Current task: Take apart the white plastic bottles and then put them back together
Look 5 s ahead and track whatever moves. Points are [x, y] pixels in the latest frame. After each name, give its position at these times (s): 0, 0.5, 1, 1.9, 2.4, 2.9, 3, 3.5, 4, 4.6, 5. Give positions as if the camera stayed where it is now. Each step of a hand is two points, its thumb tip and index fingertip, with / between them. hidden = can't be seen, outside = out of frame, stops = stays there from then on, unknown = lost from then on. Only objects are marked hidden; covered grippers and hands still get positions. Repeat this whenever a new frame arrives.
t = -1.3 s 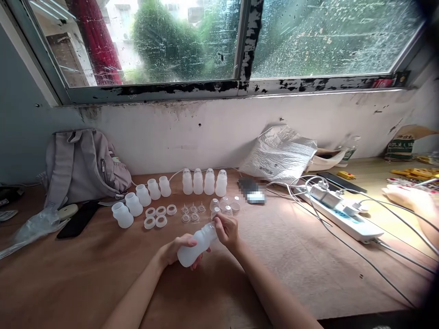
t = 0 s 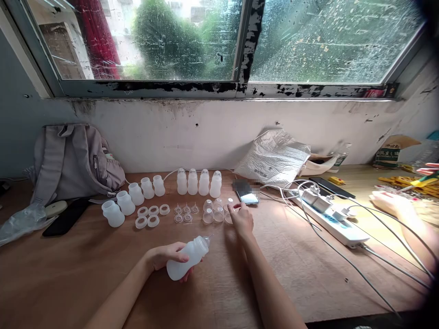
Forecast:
white plastic bottle: [183, 261] [185, 230] [187, 252] [182, 244] [181, 227] [180, 223] [179, 221] [170, 223] [170, 222] [173, 184] [170, 185]
white screw ring: [200, 246] [194, 220] [198, 230] [195, 225] [200, 222] [194, 233] stops
clear silicone nipple: [206, 240] [205, 232] [203, 224] [201, 218] [203, 218] [195, 228] stops
left hand: [188, 261]/[200, 261] [193, 239]/[190, 225] [192, 243]/[201, 247] [185, 234]/[196, 237] [185, 231]/[187, 223] [188, 232]/[181, 215] [185, 229]/[177, 213] [175, 222]/[166, 207] [174, 216]/[169, 212] [172, 180]/[174, 174] [169, 180]/[172, 175]
right hand: [230, 205]/[234, 209] [197, 218]/[198, 218] [192, 223]/[197, 228] [205, 210]/[202, 213] [206, 210]/[205, 214] [196, 222]/[195, 226] [196, 223]/[195, 226] [195, 223]/[194, 225] [195, 223]/[194, 224] [195, 224]/[191, 225] [192, 222]/[191, 226]

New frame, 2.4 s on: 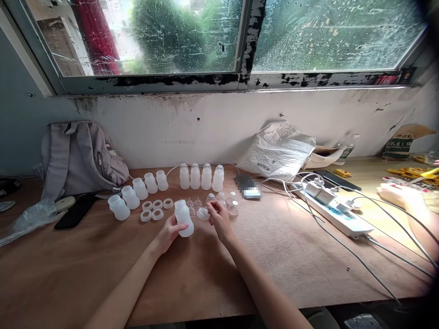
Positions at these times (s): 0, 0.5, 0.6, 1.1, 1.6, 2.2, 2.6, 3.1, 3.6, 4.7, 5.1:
white plastic bottle: [184, 219] [184, 215] [182, 214] [174, 216] [173, 214] [176, 179] [173, 179] stops
white screw ring: [202, 214] [197, 224] [198, 225] [196, 226] [196, 226] [195, 225] [195, 224] [194, 225] [191, 224] [188, 228] [187, 228]
clear silicone nipple: [205, 210] [198, 220] [198, 221] [197, 221] [197, 221] [196, 220] [196, 219] [195, 220] hidden hidden hidden
left hand: [188, 223]/[190, 216] [191, 224]/[184, 208] [188, 221]/[180, 206] [178, 214]/[170, 200] [177, 209]/[172, 205] [174, 175]/[176, 168] [171, 174]/[174, 170] [175, 174]/[178, 166] [192, 231]/[196, 214] [195, 233]/[195, 223] [192, 232]/[192, 225]
right hand: [209, 203]/[207, 207] [198, 214]/[198, 218] [199, 216]/[198, 219] [198, 216]/[197, 217] [198, 216]/[197, 217] [197, 216]/[194, 217] [195, 215]/[194, 218] [193, 225]/[195, 219] [192, 219]/[198, 222] [192, 223]/[195, 225] [192, 224]/[192, 223]

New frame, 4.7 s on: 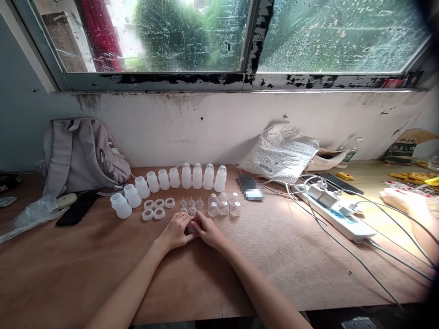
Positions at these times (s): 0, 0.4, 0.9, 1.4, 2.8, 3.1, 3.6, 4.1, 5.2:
white screw ring: [190, 228] [189, 228] [189, 227] [188, 226] [172, 211] stops
clear silicone nipple: hidden hidden [192, 225] [192, 224] [201, 216] [201, 216] [201, 211] stops
left hand: [197, 233]/[197, 223] [194, 232]/[194, 225] [194, 233]/[195, 223] [192, 231]/[194, 221] [175, 213]/[173, 205] [175, 213]/[173, 206] [173, 213]/[171, 204] [172, 212]/[172, 205] [176, 214]/[173, 201]
right hand: [194, 223]/[197, 225] [194, 224]/[194, 223] [196, 227]/[195, 222] [195, 228]/[193, 222] [202, 218]/[200, 214] [202, 215]/[200, 214] [205, 212]/[201, 211] [205, 214]/[201, 204] [205, 213]/[204, 208]

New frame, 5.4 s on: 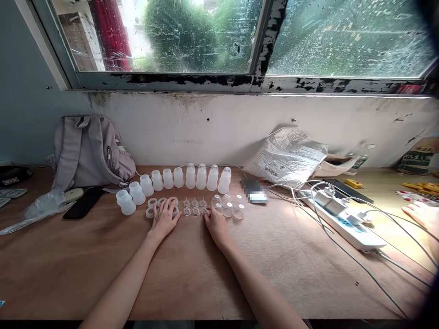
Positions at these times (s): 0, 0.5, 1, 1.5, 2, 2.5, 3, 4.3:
white plastic bottle: [191, 178] [191, 178] [190, 178] [183, 194] [203, 219] [200, 231] [202, 229] [192, 221]
clear dome cap: [191, 167] [191, 167] [191, 166] [179, 181] [210, 204] [214, 205] [217, 202] [219, 221]
white screw ring: [191, 171] [191, 171] [191, 171] [180, 184] [207, 208] [210, 212] [214, 210] [194, 202]
left hand: [179, 212]/[177, 200] [178, 206]/[179, 200] [193, 170]/[193, 163] [183, 185]/[181, 177] [210, 230]/[204, 215] [205, 230]/[214, 228] [203, 224]/[217, 228] [199, 219]/[201, 216]
right hand: [207, 213]/[207, 209] [207, 213]/[206, 209] [210, 214]/[206, 208] [211, 211]/[207, 207] [214, 208]/[207, 201] [217, 202]/[209, 202] [221, 203]/[214, 206] [216, 208]/[222, 203]

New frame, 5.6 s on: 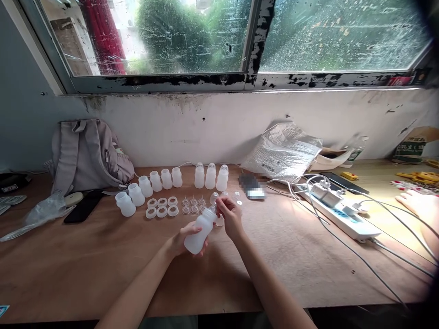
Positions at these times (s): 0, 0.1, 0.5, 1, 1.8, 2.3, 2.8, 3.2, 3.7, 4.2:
white plastic bottle: [198, 236] [197, 236] [198, 233] [197, 219] [184, 175] stops
white screw ring: [209, 216] [209, 215] [210, 213] [218, 207] [217, 209] [215, 208] [204, 211] [186, 223] [186, 225] [187, 226]
clear silicone nipple: [214, 208] [213, 209] [214, 205] [222, 201] [222, 202] [218, 202] [209, 207] [191, 222] [190, 225] [192, 226]
left hand: [202, 227]/[214, 223] [198, 219]/[213, 224] [199, 217]/[212, 225] [203, 223]/[196, 208] [188, 173]/[186, 162] [191, 176]/[190, 169] [194, 209]/[194, 195] [186, 230]/[191, 214] [185, 231]/[194, 217] [186, 231]/[190, 220]
right hand: [218, 200]/[218, 204] [218, 199]/[217, 203] [218, 198]/[215, 203] [226, 196]/[223, 200] [225, 197]/[222, 201] [220, 199]/[218, 202] [215, 202]/[211, 206] [190, 226]/[190, 222] [192, 230]/[192, 224] [196, 231]/[192, 224]

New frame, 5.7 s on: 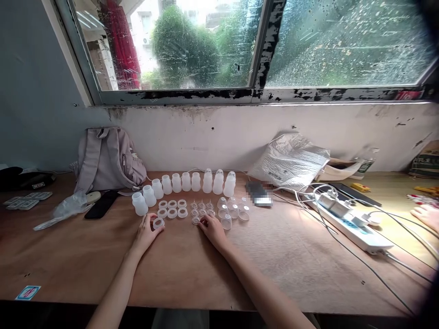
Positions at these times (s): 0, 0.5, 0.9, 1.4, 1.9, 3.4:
white plastic bottle with clear cap: [207, 181] [207, 181] [207, 181] [207, 181] [207, 181] [219, 243]
left hand: [162, 225]/[157, 218] [163, 225]/[157, 215] [172, 226]/[172, 224] [194, 212]/[195, 214] [195, 217]/[198, 215] [217, 250]/[221, 242]
right hand: [201, 223]/[201, 224] [202, 224]/[201, 225] [205, 233]/[203, 235] [206, 237]/[198, 234] [209, 179]/[207, 168] [233, 220]/[241, 236]

